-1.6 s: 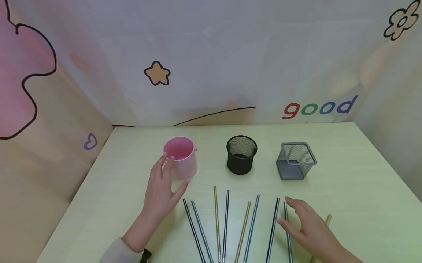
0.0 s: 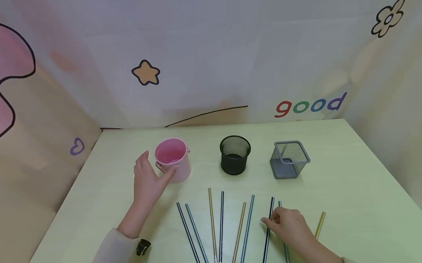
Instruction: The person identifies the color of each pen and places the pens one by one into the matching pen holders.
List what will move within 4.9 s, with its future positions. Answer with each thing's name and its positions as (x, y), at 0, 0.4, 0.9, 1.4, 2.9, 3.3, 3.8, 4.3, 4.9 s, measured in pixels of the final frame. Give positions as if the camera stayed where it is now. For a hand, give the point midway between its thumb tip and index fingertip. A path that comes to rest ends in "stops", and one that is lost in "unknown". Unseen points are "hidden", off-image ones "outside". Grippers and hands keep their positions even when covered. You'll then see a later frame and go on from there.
dark blue pencil: (268, 232) (268, 232) (268, 232) (269, 230) (268, 227) (268, 228) (267, 221) (268, 213) (267, 210)
left hand: (168, 158) (171, 156) (173, 154) stops
right hand: (266, 216) (266, 216) (267, 215) (266, 216) (267, 218) (267, 220) (266, 218) (266, 210) (265, 203)

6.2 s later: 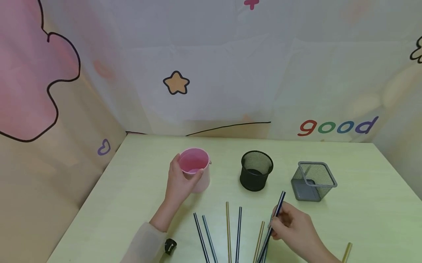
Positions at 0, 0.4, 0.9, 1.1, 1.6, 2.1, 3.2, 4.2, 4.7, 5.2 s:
dark blue pencil: (271, 228) (263, 223) (258, 210) (257, 207) (256, 195) (249, 187) (240, 172) (224, 163) (220, 165) (215, 167)
right hand: (271, 213) (266, 207) (261, 200) (261, 198) (258, 189) (251, 182) (241, 170) (227, 161) (224, 164) (220, 166)

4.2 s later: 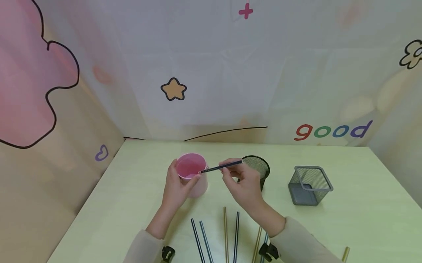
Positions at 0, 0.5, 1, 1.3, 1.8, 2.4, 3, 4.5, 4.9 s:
dark blue pencil: (221, 167) (217, 169) (212, 171) (209, 171) (204, 171) (200, 171) (203, 169) stops
right hand: (223, 165) (221, 168) (217, 170) (215, 170) (211, 169) (206, 168) (206, 169) (231, 194) (237, 205)

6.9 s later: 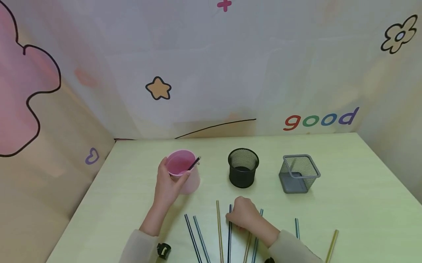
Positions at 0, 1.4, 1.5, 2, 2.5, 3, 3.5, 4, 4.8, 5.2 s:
dark blue pencil: (229, 234) (230, 232) (231, 232) (230, 230) (230, 223) (232, 213) (229, 201) (228, 181) (230, 163) (226, 157)
right hand: (234, 213) (232, 212) (232, 211) (229, 204) (234, 194) (239, 187) (239, 180) (240, 168) (241, 157) (237, 153)

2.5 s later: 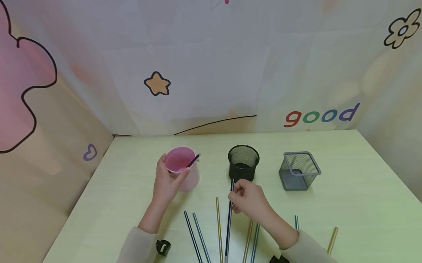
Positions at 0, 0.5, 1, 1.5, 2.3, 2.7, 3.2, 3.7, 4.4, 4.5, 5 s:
dark blue pencil: (229, 221) (232, 211) (229, 199) (228, 179) (230, 160) (226, 154) (219, 155) (208, 160) (198, 163) (197, 163) (194, 164)
right hand: (234, 191) (239, 184) (240, 178) (241, 165) (241, 154) (237, 150) (230, 151) (219, 156) (209, 159) (208, 159) (205, 159)

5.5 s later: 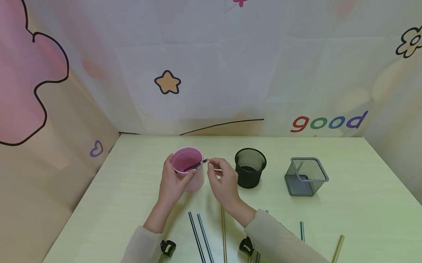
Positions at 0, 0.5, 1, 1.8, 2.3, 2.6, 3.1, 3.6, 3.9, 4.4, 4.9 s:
right hand: (211, 161) (215, 160) (225, 152) (245, 165) (252, 170) (257, 172) (263, 175) (269, 176) (274, 179) (282, 184) (290, 190)

